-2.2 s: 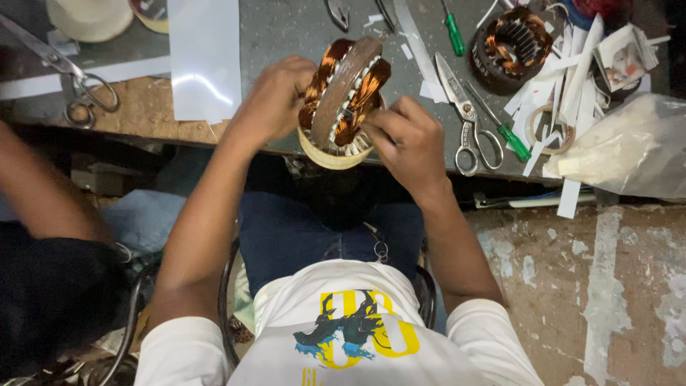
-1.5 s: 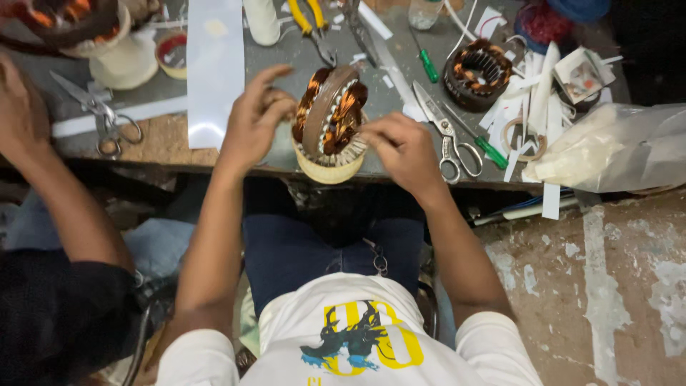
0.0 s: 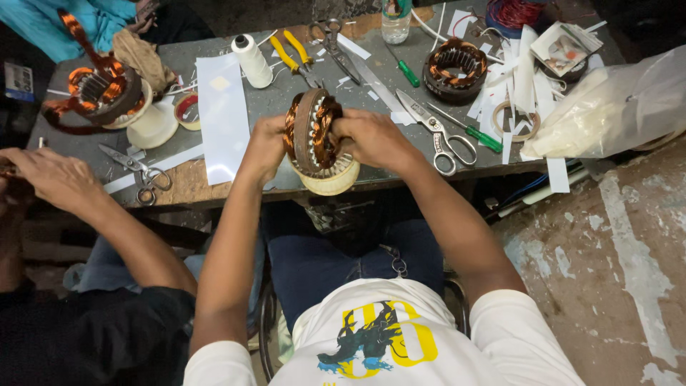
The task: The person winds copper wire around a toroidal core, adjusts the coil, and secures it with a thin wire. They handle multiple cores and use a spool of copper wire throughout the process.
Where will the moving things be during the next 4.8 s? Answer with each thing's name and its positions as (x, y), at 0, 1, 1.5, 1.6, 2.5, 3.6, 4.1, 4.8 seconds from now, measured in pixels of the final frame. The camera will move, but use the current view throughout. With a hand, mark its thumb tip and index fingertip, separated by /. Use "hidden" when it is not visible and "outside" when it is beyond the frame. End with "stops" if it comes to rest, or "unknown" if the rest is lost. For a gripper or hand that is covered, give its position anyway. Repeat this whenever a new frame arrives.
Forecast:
left hand: (303, 131)/(312, 122) (305, 136)/(306, 120) (313, 132)/(314, 116) (311, 137)/(312, 115) (309, 139)/(307, 124) (308, 137)/(308, 124) (315, 125)/(318, 122) (282, 181)/(280, 179)
right hand: (346, 149)/(339, 138) (339, 130)/(343, 127) (338, 131)/(340, 125) (339, 127)/(340, 122) (339, 132)/(344, 126) (339, 134)/(343, 130) (344, 133)/(339, 100) (395, 181)/(409, 155)

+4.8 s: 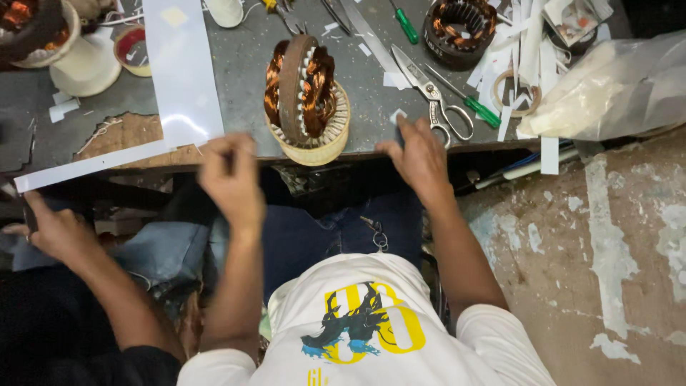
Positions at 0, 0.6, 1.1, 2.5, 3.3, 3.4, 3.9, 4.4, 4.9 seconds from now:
copper-wound stator ring: (300, 90) (300, 90) (300, 90) (299, 86) (296, 84) (296, 85) (308, 83) (318, 102) (299, 93)
small white insulation paper piece: (398, 117) (340, 187) (330, 189) hidden hidden hidden hidden hidden hidden
left hand: (256, 143)/(254, 140) (335, 188)/(338, 172) (319, 185)/(320, 179) (300, 81)/(298, 77) (253, 109)/(265, 107) (262, 109)/(267, 106) (281, 93)/(286, 73) (287, 88)/(308, 46) (304, 145)/(300, 104)
right hand: (383, 148)/(400, 120) (348, 192)/(345, 177) (340, 186)/(340, 182) (327, 88)/(328, 82) (336, 107)/(327, 100) (333, 106)/(328, 99) (338, 102)/(339, 94) (339, 126)/(347, 92) (336, 139)/(331, 116)

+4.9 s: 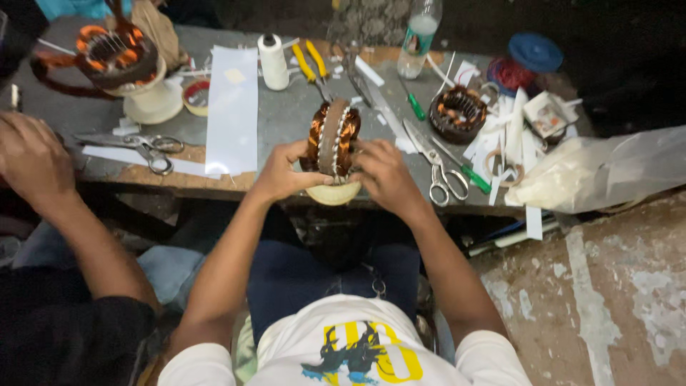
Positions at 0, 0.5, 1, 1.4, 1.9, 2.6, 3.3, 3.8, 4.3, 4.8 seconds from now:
copper-wound stator ring: (334, 138) (331, 143) (330, 142) (331, 146) (335, 141) (335, 144) (335, 140) (337, 140) (329, 147) (322, 167)
empty cream plastic spool: (333, 187) (333, 187) (333, 187) (333, 187) (333, 187) (333, 187) (333, 187) (333, 187) (343, 171) (359, 119)
left hand: (329, 178)/(331, 148) (306, 174)/(308, 162) (307, 172)/(308, 167) (327, 191)/(306, 173) (332, 186)/(310, 174) (330, 189)/(318, 167) (335, 181)/(316, 165) (334, 183)/(323, 162) (330, 183)/(326, 155) (336, 194)/(335, 182)
right hand: (355, 177)/(354, 159) (348, 174)/(351, 172) (345, 170)/(352, 173) (331, 185)/(348, 173) (326, 184)/(345, 178) (352, 177)/(354, 174) (331, 183)/(350, 172) (332, 186)/(349, 165) (361, 167)/(352, 161) (374, 161)/(383, 146)

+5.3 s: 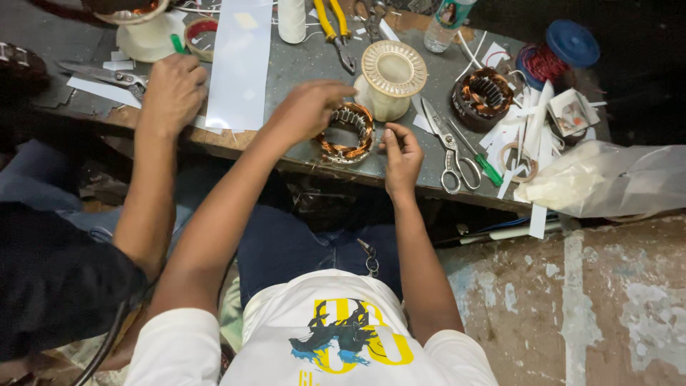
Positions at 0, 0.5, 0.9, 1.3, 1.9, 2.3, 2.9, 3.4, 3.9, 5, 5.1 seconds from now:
left hand: (329, 107)/(354, 87) (350, 95)/(358, 82) (337, 105)/(355, 99) (344, 103)/(349, 92) (349, 107)/(354, 93) (346, 109)/(354, 101) (339, 113)/(343, 108) (331, 117)/(339, 94) (297, 139)/(299, 129) (246, 225)/(248, 216) (260, 205)/(252, 177)
right hand: (388, 130)/(387, 124) (361, 112)/(362, 106) (361, 100)/(358, 103) (359, 101)/(357, 102) (366, 107)/(363, 101) (363, 109)/(362, 103) (359, 116)/(356, 103) (362, 119)/(355, 105) (376, 146)/(376, 135) (310, 170)/(302, 155) (294, 187)/(291, 169)

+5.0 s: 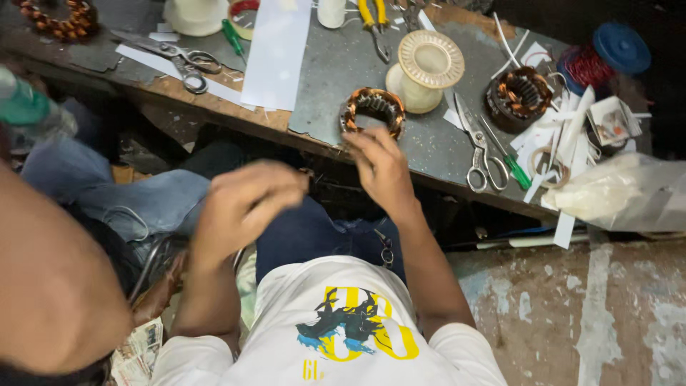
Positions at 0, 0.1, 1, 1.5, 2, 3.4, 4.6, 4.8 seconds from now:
copper-wound stator ring: (372, 118) (372, 118) (372, 118) (372, 118) (372, 118) (384, 126) (386, 118) (386, 118)
left hand: (291, 200)/(293, 192) (302, 181)/(296, 152) (309, 181)/(314, 173) (266, 184)/(274, 166) (340, 254)/(341, 247) (400, 104)/(406, 97) (369, 159)/(362, 134) (367, 177)/(366, 161)
right hand: (352, 149)/(346, 132) (335, 165)/(334, 146) (329, 172)/(330, 165) (313, 232)/(309, 228) (343, 247)/(338, 221) (421, 258)/(416, 257) (360, 272)/(356, 272) (336, 276)/(330, 275)

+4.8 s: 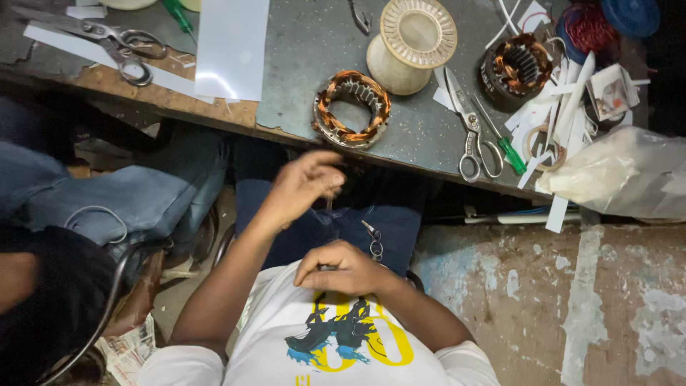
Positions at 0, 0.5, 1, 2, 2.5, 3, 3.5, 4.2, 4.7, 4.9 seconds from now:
copper-wound stator ring: (352, 109) (363, 115) (362, 115) (364, 111) (367, 116) (373, 110) (373, 113) (381, 109) (387, 113) (379, 110)
left hand: (340, 175)/(340, 155) (319, 145)/(324, 137) (335, 145)/(335, 137) (331, 132)/(327, 126) (344, 154)/(345, 146) (345, 141)/(351, 122) (348, 124)/(355, 116) (366, 122)/(377, 106) (366, 150)/(377, 119) (370, 114)/(371, 102)
right hand: (309, 282)/(303, 280) (344, 146)/(340, 139) (352, 140)/(340, 135) (352, 143)/(341, 140) (348, 146)/(341, 138) (355, 139)/(347, 133) (412, 131)/(404, 124) (413, 133)/(406, 127) (401, 142)/(397, 134) (376, 153)/(382, 130)

